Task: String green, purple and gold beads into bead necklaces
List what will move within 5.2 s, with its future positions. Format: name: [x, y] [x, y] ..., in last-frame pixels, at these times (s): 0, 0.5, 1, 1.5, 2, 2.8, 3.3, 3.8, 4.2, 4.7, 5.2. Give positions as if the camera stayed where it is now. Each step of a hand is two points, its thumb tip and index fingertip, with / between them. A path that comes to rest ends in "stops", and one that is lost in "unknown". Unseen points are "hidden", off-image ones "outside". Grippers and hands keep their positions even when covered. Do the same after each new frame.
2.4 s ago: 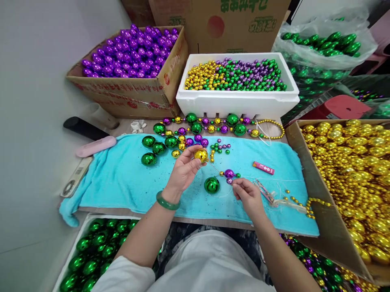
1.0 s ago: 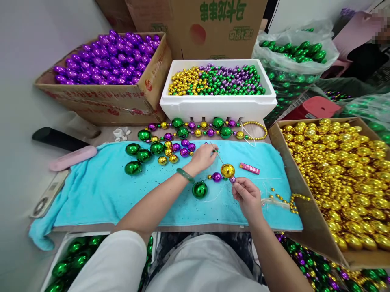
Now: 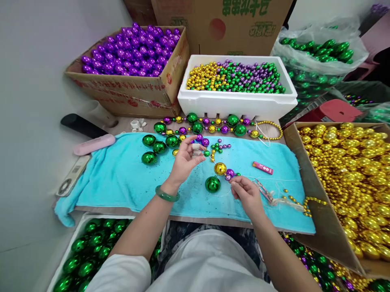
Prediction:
long beading needle with thread: [213, 161] [221, 154] [211, 157] [210, 160] [211, 162] [172, 150] [166, 149] [189, 155] [202, 158] [215, 162] [212, 161]
medium gold bead: [221, 169] [227, 165] [223, 169] [220, 171] [220, 171] [200, 174] [186, 176] hidden hidden hidden hidden
small green bead: [207, 153] [221, 157] [216, 162] [213, 165] [213, 165] hidden hidden hidden hidden hidden hidden
medium purple bead: hidden hidden [192, 141] [191, 144] [203, 154] [176, 169] [189, 177] [200, 169] [205, 165] [198, 183] [198, 183]
left hand: [204, 156]/[198, 138] [200, 150]/[201, 144] [187, 138]/[191, 140] [186, 140]/[192, 143] [201, 153]/[203, 149] [175, 140]/[180, 142] [147, 137]/[157, 129] [202, 173]/[201, 169] [203, 169]/[206, 161] [203, 153]/[206, 150] [207, 150]/[206, 145]
right hand: [231, 182]/[231, 184] [234, 177]/[234, 180] [234, 180]/[234, 183] [233, 183]/[232, 186] [231, 182]/[231, 185] [198, 167]/[196, 160] [188, 168]/[189, 169] [194, 156]/[193, 160] outside/[354, 153] [233, 186]/[232, 190] [227, 184]/[225, 187]

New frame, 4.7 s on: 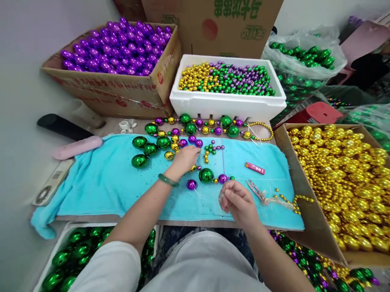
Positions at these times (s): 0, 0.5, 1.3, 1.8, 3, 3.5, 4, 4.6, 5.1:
long beading needle with thread: [208, 165] [205, 163] [203, 168] [200, 166] [199, 169] [202, 160] [190, 167] [191, 171] [191, 173]
small gold bead: hidden hidden [183, 146] [179, 147] [197, 158] [215, 177] [206, 181] [206, 183] [208, 185]
large green bead: [163, 143] [163, 143] [163, 143] [163, 143] [163, 143] [165, 140] [159, 150] [155, 152] [154, 155]
left hand: [196, 154]/[200, 152] [201, 151]/[200, 146] [182, 146]/[182, 142] [180, 147]/[179, 142] [178, 150]/[175, 137] [170, 147]/[169, 135] [151, 148]/[163, 142] [148, 153]/[156, 139] [148, 160]/[153, 145]
right hand: [226, 189]/[225, 192] [220, 187]/[218, 189] [218, 185]/[217, 188] [217, 185]/[217, 188] [215, 182]/[215, 184] [218, 181]/[218, 183] [210, 185]/[211, 187] [211, 187]/[211, 188] [213, 189]/[213, 190]

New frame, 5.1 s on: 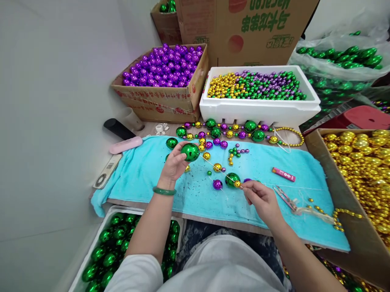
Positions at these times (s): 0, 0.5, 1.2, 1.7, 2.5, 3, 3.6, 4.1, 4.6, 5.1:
long beading needle with thread: [221, 171] [222, 175] [217, 173] [249, 168] [209, 204] [218, 194] [223, 167] [220, 166] [222, 170] [221, 169]
small gold bead: [237, 183] [239, 184] [236, 187] hidden hidden hidden [242, 188] stops
large green bead: [190, 152] [202, 163] [222, 178] [254, 183] [224, 207] [233, 199] [233, 177] stops
small light purple bead: hidden hidden hidden hidden hidden hidden [213, 148] [205, 152] [204, 154] [201, 156]
left hand: [187, 155]/[189, 144] [204, 175]/[203, 148] [229, 197]/[224, 159] [211, 169]/[212, 163] [229, 161]/[230, 162] [248, 153]/[249, 153] [212, 147]/[215, 143] [204, 152]/[208, 146] [203, 151]/[208, 147] [199, 152]/[205, 151]
right hand: [243, 188]/[241, 189] [244, 188]/[242, 189] [238, 189]/[238, 191] [257, 192]/[256, 196] [237, 207]/[235, 213] [246, 200]/[242, 205] [246, 191]/[245, 195] stops

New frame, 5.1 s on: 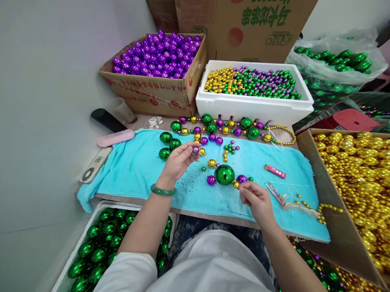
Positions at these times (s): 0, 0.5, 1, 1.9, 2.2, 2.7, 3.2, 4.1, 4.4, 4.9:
long beading needle with thread: [215, 165] [213, 166] [202, 161] [148, 159] [160, 154] hidden hidden [158, 124] [124, 119] [111, 129]
partly strung bead necklace: [226, 176] [226, 176] [226, 176] [226, 176] [226, 176] [224, 176] [257, 176] [262, 163] stops
medium gold bead: [212, 163] [212, 163] [212, 163] [212, 163] [212, 163] [212, 163] [236, 173] [241, 167] stops
small light purple bead: [218, 166] [218, 166] [218, 166] [218, 166] [218, 166] [218, 166] [244, 175] [248, 166] stops
small green bead: [204, 169] [204, 169] [204, 169] [204, 169] [204, 169] [204, 169] [227, 173] [231, 170] stops
medium purple bead: [211, 180] [211, 180] hidden hidden [210, 185] [193, 166] [221, 172] hidden hidden [228, 170]
small gold bead: [236, 184] [235, 184] [212, 189] hidden hidden [185, 164] [212, 170] hidden hidden hidden
large green bead: [225, 174] [223, 175] [209, 178] [204, 180] [203, 181] [174, 165] [186, 167] [206, 167] [198, 172] [205, 168]
small light purple bead: [196, 151] [198, 154] [205, 166] [195, 173] [193, 175] [165, 163] [170, 163] [199, 165] [193, 168] [196, 163]
left hand: [194, 147]/[200, 146] [197, 151]/[202, 149] [204, 154]/[208, 158] [195, 171]/[199, 166] [183, 158]/[180, 161] unknown
right hand: [240, 188]/[239, 190] [238, 188]/[237, 190] [211, 194]/[212, 189] [192, 173]/[187, 178] [232, 169]/[227, 164] [261, 180]/[256, 179] [305, 164]/[305, 165] [213, 164]/[208, 154] [208, 168]/[203, 166] [205, 169]/[201, 168]

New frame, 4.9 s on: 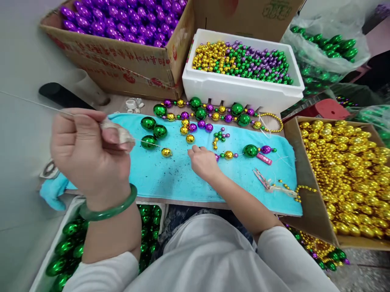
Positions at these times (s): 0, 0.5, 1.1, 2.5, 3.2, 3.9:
long beading needle with thread: [49, 107] [182, 140] [232, 153] [192, 162] [193, 164] [199, 160]
large green bead: [195, 157] [202, 152] stops
medium gold bead: [166, 152] [166, 152] [167, 151] [168, 146] [178, 151] [210, 168]
left hand: [90, 109]/[104, 119] [205, 164]/[203, 174] [170, 152]/[174, 149] [167, 144]/[169, 138] [180, 155]/[176, 136] [200, 138]/[202, 135]
right hand: [194, 158]/[190, 158] [205, 159]/[202, 158] [209, 172]/[209, 177] [208, 178]/[203, 179] [207, 177]/[202, 178] [213, 172]/[214, 175]

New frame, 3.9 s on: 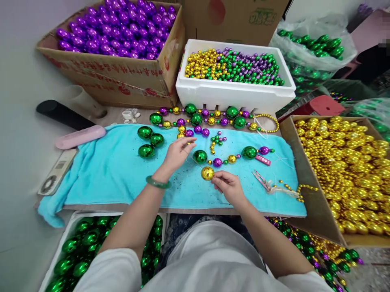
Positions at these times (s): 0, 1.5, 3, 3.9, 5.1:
long beading needle with thread: [196, 166] [199, 159] [195, 157] [202, 157] [222, 147]
medium gold bead: [208, 174] [208, 171] [205, 169] [210, 171] [214, 168]
small green bead: hidden [185, 139] [200, 162] [207, 165] [219, 172]
medium purple bead: [190, 134] [190, 134] [177, 135] [202, 157] [226, 174]
left hand: [196, 144]/[198, 140] [184, 141]/[185, 134] [172, 133]/[176, 133] [201, 155]/[202, 149] [222, 129]/[223, 134]
right hand: [211, 178]/[212, 180] [214, 179]/[214, 181] [212, 177]/[211, 177] [212, 177]/[214, 180] [232, 172]/[229, 173]

